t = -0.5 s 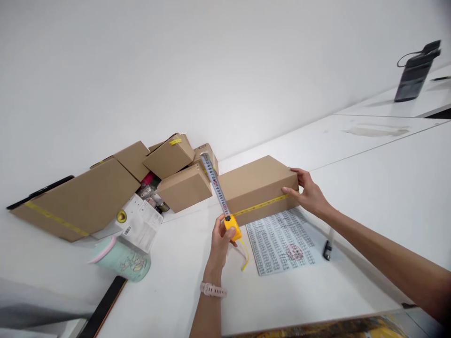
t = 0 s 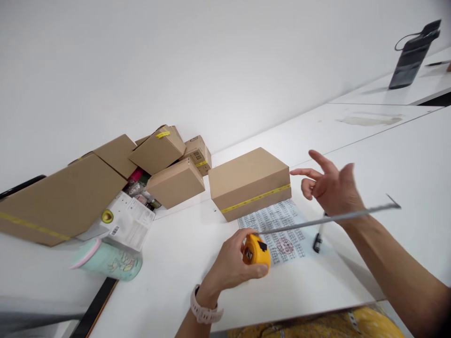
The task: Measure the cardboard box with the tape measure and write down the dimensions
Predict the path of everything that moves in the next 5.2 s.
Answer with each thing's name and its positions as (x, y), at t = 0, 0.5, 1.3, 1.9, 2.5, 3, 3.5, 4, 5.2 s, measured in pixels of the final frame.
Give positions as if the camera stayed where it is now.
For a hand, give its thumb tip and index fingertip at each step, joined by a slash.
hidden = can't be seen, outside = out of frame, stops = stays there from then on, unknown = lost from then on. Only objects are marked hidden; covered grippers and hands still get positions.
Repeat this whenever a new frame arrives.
yellow tape measure: (256, 253) (268, 259) (259, 224) stops
black and clear pen: (320, 235) (320, 235) (335, 233) (389, 250) (339, 221) (335, 221) (333, 223) (334, 221) (333, 217)
left hand: (266, 270)/(259, 236) (278, 283)/(272, 233) (263, 233)/(264, 216) (304, 262)/(307, 244) stops
right hand: (347, 158)/(304, 152) (375, 215)/(363, 206) (326, 221)/(319, 218) (346, 217)/(344, 226) (299, 222)/(305, 227) (300, 228)/(314, 236) stops

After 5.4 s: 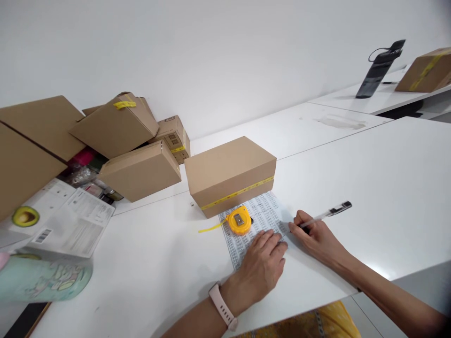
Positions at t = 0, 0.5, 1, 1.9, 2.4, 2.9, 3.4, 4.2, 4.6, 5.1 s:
yellow tape measure: (240, 221) (240, 221) (240, 221) (240, 221) (240, 221) (240, 221) (240, 221) (255, 227) (245, 225) (163, 176)
black and clear pen: (321, 217) (320, 219) (320, 218) (320, 217) (320, 217) (320, 217) (334, 223) (297, 229) stops
left hand: (285, 258)/(288, 244) (283, 256)/(290, 246) (284, 256)/(291, 246) (283, 256)/(290, 246) (283, 257)/(290, 246) (283, 256)/(290, 246) (283, 257)/(292, 247) (254, 233)/(249, 210) (245, 235)/(241, 210) (156, 164)/(164, 170)
right hand: (288, 224)/(300, 231) (285, 226)/(299, 233) (286, 226)/(300, 233) (287, 225)/(301, 232) (288, 225)/(300, 232) (288, 225)/(301, 232) (298, 212)/(299, 215) (304, 208)/(293, 208) (282, 206)/(291, 221) (261, 135)/(269, 144)

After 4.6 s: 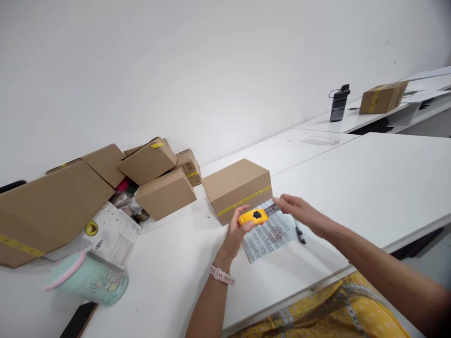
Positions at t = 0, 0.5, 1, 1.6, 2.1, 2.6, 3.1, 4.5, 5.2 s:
yellow tape measure: (253, 218) (190, 190) (194, 194) (194, 195) (194, 196) (240, 233) (250, 201) (215, 229) (204, 202)
left hand: (253, 220)/(249, 208) (187, 181)/(190, 186) (191, 187)/(194, 191) (192, 188)/(195, 192) (193, 189)/(195, 194) (231, 223)/(243, 216) (236, 192)/(249, 194) (217, 220)/(208, 219) (208, 195)/(204, 193)
right hand: (273, 197)/(284, 209) (257, 156)/(264, 162) (249, 163)/(254, 171) (248, 164)/(254, 171) (248, 165)/(254, 171) (230, 156)/(239, 161) (227, 164)/(224, 167) (263, 154)/(257, 160) (244, 153)/(243, 158)

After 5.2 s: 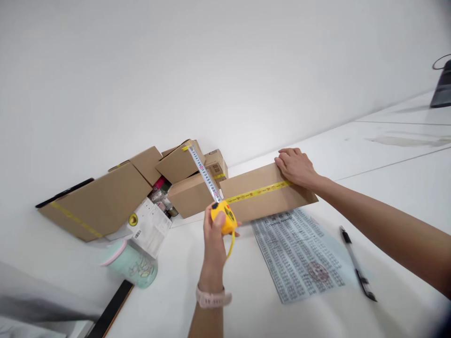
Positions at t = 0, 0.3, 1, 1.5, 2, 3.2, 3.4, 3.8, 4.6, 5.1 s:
yellow tape measure: (224, 217) (286, 247) (298, 252) (301, 254) (302, 256) hidden hidden (270, 273) (243, 199) (243, 199)
cardboard box with yellow tape stripe: (266, 192) (264, 188) (262, 189) (263, 189) (263, 190) (269, 207) stops
black and clear pen: (357, 264) (357, 264) (357, 264) (357, 264) (357, 264) (357, 264) (357, 264) (357, 264) (447, 280) (358, 248)
left hand: (228, 211)/(225, 205) (292, 243)/(281, 228) (300, 244)/(291, 232) (310, 252)/(291, 233) (310, 254)/(290, 234) unknown
right hand: (277, 159)/(276, 165) (275, 159)/(266, 158) (272, 164)/(254, 162) (273, 165)/(256, 163) (272, 164)/(256, 158) outside (426, 314)/(425, 303) (363, 255)/(370, 256) (398, 255)/(406, 261) (321, 251)/(333, 264)

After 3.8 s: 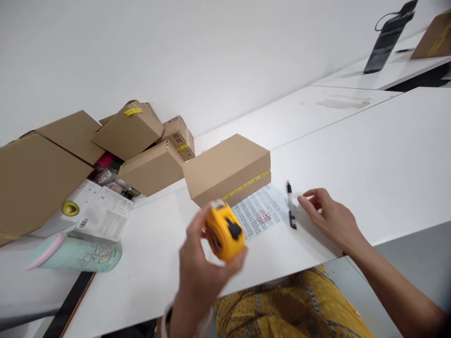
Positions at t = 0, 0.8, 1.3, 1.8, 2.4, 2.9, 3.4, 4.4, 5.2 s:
yellow tape measure: (225, 231) (203, 169) stops
black and clear pen: (290, 204) (344, 206) (295, 195) (295, 194) (299, 201) (298, 202) (299, 200) stops
left hand: (238, 243)/(209, 206) (285, 253)/(279, 219) (281, 255)/(277, 227) stops
right hand: (298, 200)/(302, 199) (319, 195)/(323, 198) (269, 203)/(277, 211) (272, 208)/(284, 217) stops

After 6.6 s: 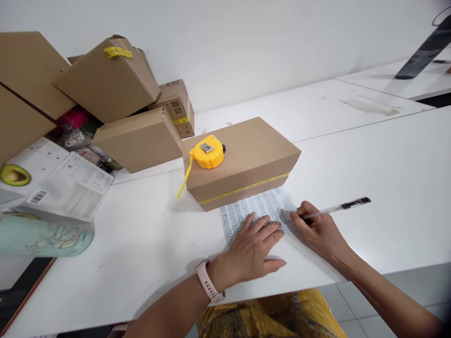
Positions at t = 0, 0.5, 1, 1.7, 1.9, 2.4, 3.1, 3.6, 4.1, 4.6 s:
yellow tape measure: (209, 151) (209, 151) (209, 151) (227, 154) (243, 164) (147, 165) (161, 168) (192, 243) (270, 216) (267, 212)
black and clear pen: (331, 209) (334, 208) (310, 216) (315, 228) stops
left hand: (287, 265)/(286, 235) (287, 266)/(285, 235) (281, 249)/(284, 228) (233, 138)/(224, 134) (258, 148)/(242, 141) (127, 150)/(146, 158) (150, 153)/(163, 163) (191, 279)/(212, 223) (269, 210)/(279, 201) (269, 198)/(274, 196)
right hand: (290, 213)/(301, 223) (289, 213)/(302, 223) (317, 207)/(302, 192) (346, 192)/(324, 184) (326, 148)/(280, 175) (299, 102)/(300, 116) (265, 130)/(270, 143) (268, 108)/(278, 121) (240, 105)/(230, 117) (228, 122)/(227, 130)

